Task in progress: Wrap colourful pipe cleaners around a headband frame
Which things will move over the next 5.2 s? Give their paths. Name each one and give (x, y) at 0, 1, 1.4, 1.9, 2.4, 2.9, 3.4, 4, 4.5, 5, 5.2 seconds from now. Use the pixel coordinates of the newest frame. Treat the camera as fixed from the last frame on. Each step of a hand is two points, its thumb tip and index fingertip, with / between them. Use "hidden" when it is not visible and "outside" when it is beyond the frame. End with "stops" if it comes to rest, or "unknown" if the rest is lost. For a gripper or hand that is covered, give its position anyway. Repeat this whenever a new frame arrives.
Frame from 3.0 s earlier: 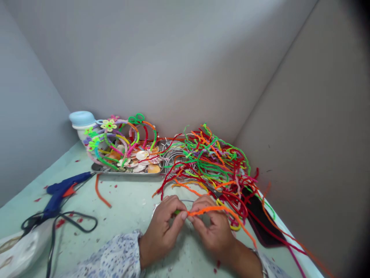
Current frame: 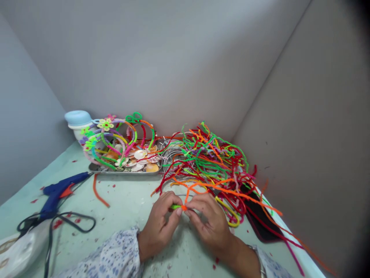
orange pipe cleaner: (219, 188) (207, 183) (206, 183) (207, 185) (194, 221) (197, 224) (197, 226) (193, 208) (201, 246) (208, 247) (205, 250)
thin metal headband frame with green wrapping: (182, 208) (183, 207) (182, 207) (183, 207) (184, 208) (183, 208) (182, 208) (178, 193) (180, 191) (182, 200) (181, 204)
left hand: (181, 208)/(183, 212) (182, 208)/(184, 212) (182, 207)/(183, 211) (182, 208)/(184, 211) (183, 209)/(185, 214) (183, 209)/(185, 214) (183, 210)/(185, 213) (175, 197)/(179, 195) (176, 196)/(180, 194) (180, 202)/(186, 204) (182, 205)/(186, 204)
right hand: (191, 210)/(186, 207) (191, 210)/(186, 207) (190, 208)/(186, 207) (188, 207)/(187, 210) (190, 208)/(191, 219) (190, 208)/(191, 219) (189, 207)/(192, 218) (196, 224)/(189, 209) (213, 260)/(192, 239) (191, 204)/(184, 199) (190, 206)/(184, 204)

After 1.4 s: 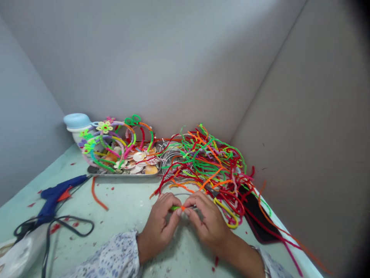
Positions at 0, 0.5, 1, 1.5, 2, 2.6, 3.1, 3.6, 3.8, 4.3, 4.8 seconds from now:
orange pipe cleaner: (205, 185) (206, 186) (193, 222) (196, 225) (196, 227) (192, 210) (200, 247) (207, 248) (204, 251) (201, 252) (217, 233)
thin metal headband frame with green wrapping: (181, 208) (182, 208) (183, 209) (182, 209) (181, 209) (177, 195) (179, 192) (181, 202) (180, 206) stops
left hand: (181, 208)/(182, 212) (181, 209)/(183, 212) (182, 211)/(184, 216) (182, 211)/(184, 215) (182, 212)/(184, 214) (174, 198)/(178, 196) (174, 197)/(179, 195) (179, 204)/(184, 205) (181, 206)/(185, 205) (182, 207)/(185, 211) (182, 208)/(185, 212)
right hand: (189, 209)/(185, 209) (187, 208)/(186, 211) (189, 209)/(190, 220) (189, 209)/(190, 220) (187, 208)/(191, 219) (195, 226)/(188, 211) (211, 260)/(190, 240) (190, 206)/(183, 200) (189, 208)/(183, 205) (189, 210)/(185, 208) (190, 210)/(188, 209)

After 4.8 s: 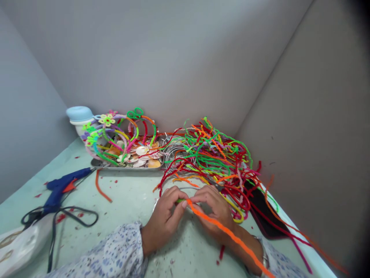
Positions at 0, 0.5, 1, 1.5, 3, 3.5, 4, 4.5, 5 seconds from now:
orange pipe cleaner: (223, 228) (225, 183) (227, 197) (224, 183) (214, 176) (206, 182) stops

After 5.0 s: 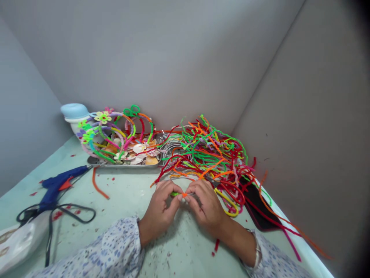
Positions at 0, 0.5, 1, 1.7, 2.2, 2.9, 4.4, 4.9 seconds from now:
orange pipe cleaner: (202, 175) (203, 176) (202, 178) (200, 177) (189, 203) (185, 234) (213, 207) (217, 201)
thin metal headband frame with green wrapping: (182, 195) (182, 196) (183, 198) (183, 195) (179, 186) (179, 184) (183, 195) (183, 196)
left hand: (182, 194)/(183, 198) (183, 196)/(184, 199) (184, 198)/(185, 201) (183, 195)/(185, 198) (176, 188)/(178, 189) (175, 187)/(177, 189) (183, 195)/(186, 198) (184, 197)/(185, 200)
right hand: (188, 196)/(187, 196) (189, 199)/(188, 200) (193, 194)/(192, 205) (195, 194)/(194, 191) (191, 205)/(184, 198) (201, 197)/(195, 191) (191, 198)/(188, 197) (190, 196)/(189, 197)

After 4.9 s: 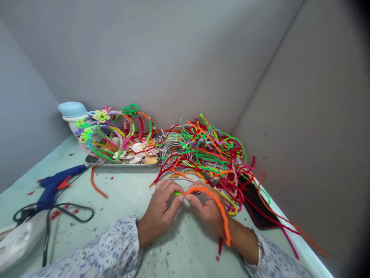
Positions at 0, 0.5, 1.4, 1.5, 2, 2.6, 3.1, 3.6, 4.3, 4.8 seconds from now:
orange pipe cleaner: (216, 199) (220, 197) (230, 173) (233, 186) (233, 204) (232, 165) (208, 165) (200, 173) (197, 175) (197, 176)
right hand: (189, 195)/(188, 196) (189, 192)/(188, 198) (187, 194)/(189, 202) (187, 194)/(187, 200) (187, 192)/(191, 203) (189, 199)/(185, 195) (188, 197)/(185, 195) (189, 196)/(187, 196) (189, 193)/(187, 198) (188, 194)/(188, 199)

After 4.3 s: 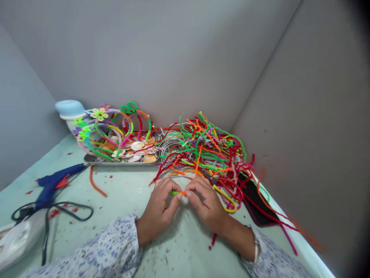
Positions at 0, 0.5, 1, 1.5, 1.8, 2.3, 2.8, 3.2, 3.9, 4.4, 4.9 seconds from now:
orange pipe cleaner: (196, 173) (196, 173) (195, 175) (196, 176) (195, 176) (194, 184) (198, 192) (196, 203) (199, 228) (189, 232) (203, 224)
thin metal headband frame with green wrapping: (180, 192) (180, 193) (180, 193) (181, 194) (181, 194) (175, 184) (179, 188) (175, 181) (178, 185) (180, 192) (180, 192)
left hand: (181, 193)/(182, 197) (181, 194)/(182, 197) (182, 193)/(183, 197) (183, 194)/(185, 197) (183, 194)/(184, 200) (174, 184)/(177, 185) (177, 189)/(181, 192) (173, 187)/(176, 189) (176, 187)/(179, 191) (179, 190)/(183, 194) (181, 192)/(183, 197)
right hand: (188, 191)/(187, 196) (188, 192)/(187, 197) (187, 193)/(187, 198) (191, 192)/(187, 189) (191, 193)/(187, 191) (181, 204)/(178, 196) (187, 201)/(186, 196) (184, 226)/(178, 216) (191, 198)/(186, 191) (190, 197)/(183, 197) (192, 201)/(183, 200)

